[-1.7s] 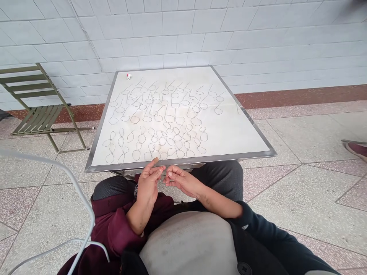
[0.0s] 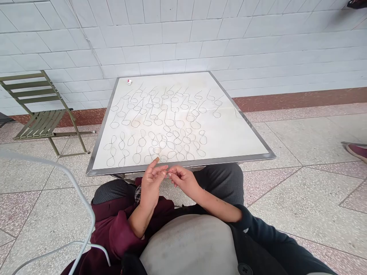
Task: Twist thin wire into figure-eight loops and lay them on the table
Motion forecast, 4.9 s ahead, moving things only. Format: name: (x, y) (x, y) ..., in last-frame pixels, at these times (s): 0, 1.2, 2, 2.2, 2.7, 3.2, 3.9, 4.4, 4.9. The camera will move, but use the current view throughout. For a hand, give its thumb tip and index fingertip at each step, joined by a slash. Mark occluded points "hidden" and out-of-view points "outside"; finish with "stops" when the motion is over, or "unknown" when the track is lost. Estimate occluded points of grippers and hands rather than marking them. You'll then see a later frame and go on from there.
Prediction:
right hand: (168, 174)/(169, 176) (170, 175)/(167, 170) (171, 171)/(169, 171) (171, 173)/(169, 171) (170, 174)/(169, 173) (169, 174)/(171, 174) (169, 174)/(168, 174) (169, 173)/(169, 174) (171, 169)/(170, 165)

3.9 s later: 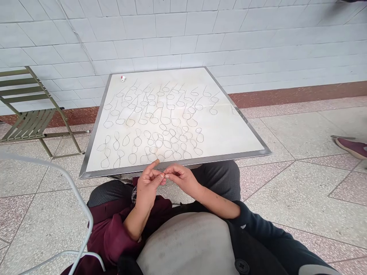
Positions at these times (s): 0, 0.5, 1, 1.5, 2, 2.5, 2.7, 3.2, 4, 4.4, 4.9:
right hand: (166, 175)/(165, 175) (166, 173)/(166, 175) (168, 170)/(166, 165) (168, 167)/(162, 166) (169, 166)/(163, 167) (172, 168)/(164, 171) (171, 169)/(165, 172) (168, 173)/(164, 177) (168, 173)/(161, 171) (172, 170)/(163, 170) (172, 172)/(163, 173)

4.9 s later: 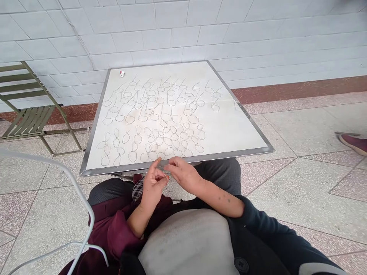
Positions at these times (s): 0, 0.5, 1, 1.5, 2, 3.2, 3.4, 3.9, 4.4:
thin wire loop: (166, 173) (165, 175) (165, 175) (166, 172) (168, 174) (164, 172) (166, 171) (183, 150) (209, 122)
left hand: (168, 177)/(161, 159) (170, 180)/(161, 159) (170, 181)/(163, 162) (166, 178)/(158, 160) (168, 177)/(160, 159) (163, 172)/(156, 160) (163, 172)/(157, 161) (160, 170)/(157, 161) (162, 169)/(158, 161)
right hand: (172, 170)/(164, 171) (168, 176)/(164, 179) (169, 174)/(166, 181) (166, 169)/(165, 167) (166, 168)/(167, 172) (165, 173)/(165, 173) (167, 171)/(167, 170) (186, 154)/(185, 154) (213, 124)/(211, 124)

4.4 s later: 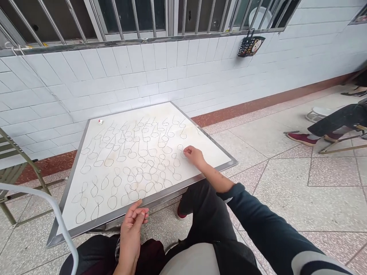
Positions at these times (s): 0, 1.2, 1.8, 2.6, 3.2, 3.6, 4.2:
thin wire loop: (183, 134) (183, 134) (183, 134) (183, 137) (160, 198) (148, 220) (152, 219)
left hand: (144, 210)/(141, 202) (155, 216)/(156, 207) (166, 228)/(168, 218) (166, 218)/(169, 212) (150, 203)/(151, 193) (145, 214)/(147, 206) (151, 214)/(152, 208)
right hand: (185, 153)/(184, 152) (191, 148)/(189, 151) (190, 149)/(188, 152) (186, 141)/(186, 142) (169, 190)/(170, 193) (153, 218)/(154, 217) (153, 219)/(156, 220)

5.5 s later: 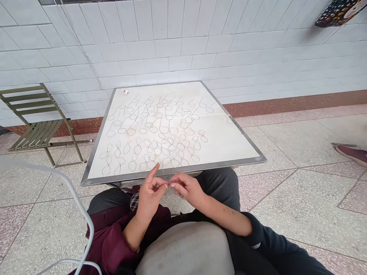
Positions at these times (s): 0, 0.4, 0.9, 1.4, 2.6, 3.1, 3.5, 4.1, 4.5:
thin wire loop: (169, 186) (168, 177) (166, 180) (164, 178) (163, 179) stops
left hand: (167, 183)/(158, 165) (171, 187)/(159, 164) (169, 187)/(158, 165) (165, 184)/(155, 165) (161, 179)/(155, 168) stops
right hand: (170, 184)/(170, 182) (171, 169)/(165, 172) (169, 171)/(172, 172) (165, 171)/(168, 173) (166, 174)/(171, 174) (163, 178)/(166, 178) (167, 172)/(165, 175) (166, 175)/(163, 174) (165, 172)/(162, 175)

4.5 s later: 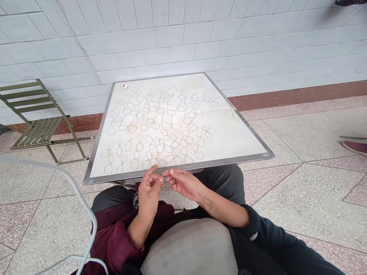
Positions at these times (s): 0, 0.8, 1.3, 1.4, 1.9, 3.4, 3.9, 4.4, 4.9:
left hand: (162, 177)/(157, 167) (165, 179)/(160, 167) (164, 178)/(160, 167) (164, 177)/(161, 167) (161, 177)/(161, 168) (164, 179)/(160, 168) (166, 180)/(159, 166) (174, 186)/(161, 164) (173, 185)/(159, 164)
right hand: (169, 172)/(165, 174) (170, 173)/(170, 175) (168, 176)/(166, 175) (168, 175)/(166, 174) (170, 173)/(169, 172) (167, 177)/(167, 174) (168, 176)/(169, 172) (170, 172)/(171, 168) (169, 172)/(170, 169)

